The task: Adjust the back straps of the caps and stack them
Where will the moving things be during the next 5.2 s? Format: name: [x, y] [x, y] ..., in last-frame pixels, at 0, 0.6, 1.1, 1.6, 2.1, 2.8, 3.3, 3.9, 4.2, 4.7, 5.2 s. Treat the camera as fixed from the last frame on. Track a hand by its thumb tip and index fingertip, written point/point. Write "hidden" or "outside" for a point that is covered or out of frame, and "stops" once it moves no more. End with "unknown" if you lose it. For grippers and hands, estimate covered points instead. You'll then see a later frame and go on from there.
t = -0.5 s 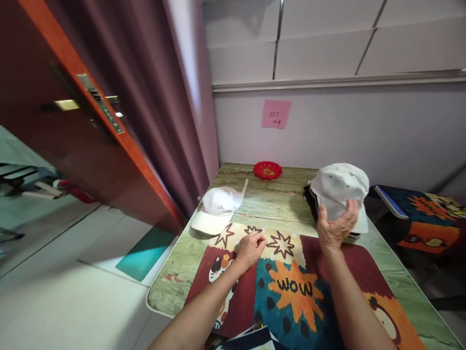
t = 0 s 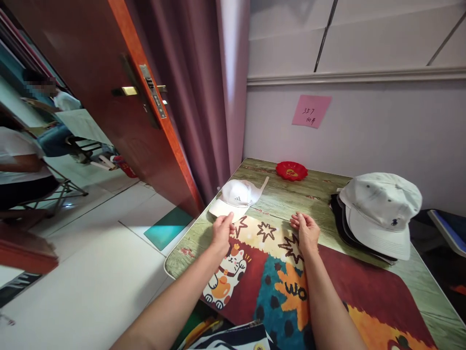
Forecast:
cream baseball cap: [235, 198] [238, 196] [283, 206] [290, 224] [300, 206] [292, 231] [286, 229] [285, 224] stops
left hand: [235, 215]/[234, 224] [228, 207]/[228, 201] [272, 239]/[269, 216] [262, 195]/[273, 200] [282, 193]/[283, 190] [280, 213]/[280, 205] [274, 208]/[282, 205] [278, 210]/[280, 202] [278, 213]/[283, 206] [276, 215]/[284, 215] [281, 214]/[285, 209]
right hand: [299, 214]/[297, 216] [299, 211]/[297, 212] [307, 202]/[302, 201] [320, 213]/[311, 209] [329, 214]/[332, 204] [324, 218]/[325, 212] [309, 212]/[302, 202] [300, 208]/[296, 215] [296, 209]/[296, 218] [292, 207]/[294, 215] [287, 218]/[289, 220]

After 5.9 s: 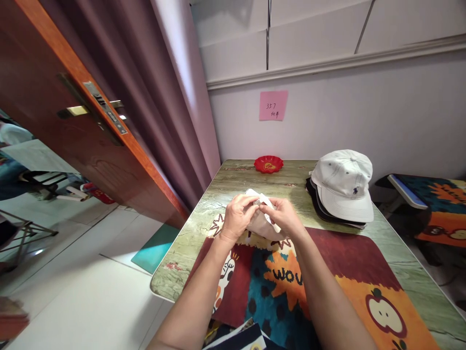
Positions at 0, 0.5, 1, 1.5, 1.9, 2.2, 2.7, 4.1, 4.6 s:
right hand: [260, 207]/[260, 212] [258, 207]/[260, 209] [270, 197]/[271, 205] [269, 198]/[270, 206] [265, 200]/[266, 207] [263, 204]/[266, 209] [266, 206]/[267, 210] [267, 209]/[272, 216] [264, 209]/[268, 215]

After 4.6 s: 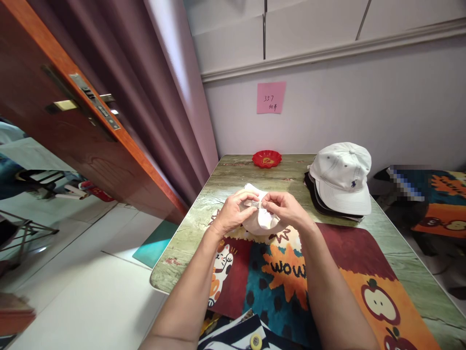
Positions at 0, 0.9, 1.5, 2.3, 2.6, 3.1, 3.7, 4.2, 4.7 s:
left hand: [256, 208]/[260, 203] [257, 202]/[259, 199] [256, 204]/[254, 206] [256, 202]/[253, 205] [252, 200]/[250, 203] [238, 183]/[246, 184] [222, 186]/[248, 183] [222, 178]/[247, 170] [230, 172]/[252, 163]
right hand: [261, 204]/[265, 210] [260, 205]/[262, 210] [262, 207]/[264, 210] [260, 215]/[263, 215] [279, 227]/[280, 222] [282, 185]/[279, 191] [291, 188]/[268, 188] [325, 182]/[291, 173] [310, 183]/[278, 181]

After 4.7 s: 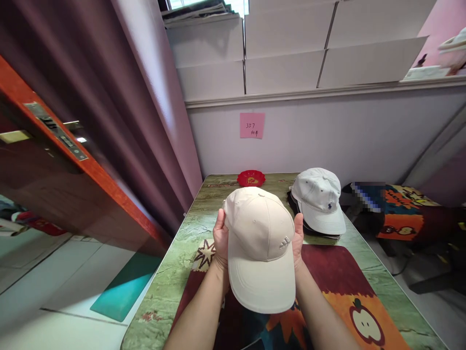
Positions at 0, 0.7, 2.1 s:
cream baseball cap: [260, 245] [236, 222] [320, 200]
left hand: [223, 208]/[243, 197] [212, 209]/[226, 201] [260, 236]/[256, 237]
right hand: [298, 214]/[270, 213] [268, 243]/[262, 239] [279, 235]/[286, 242]

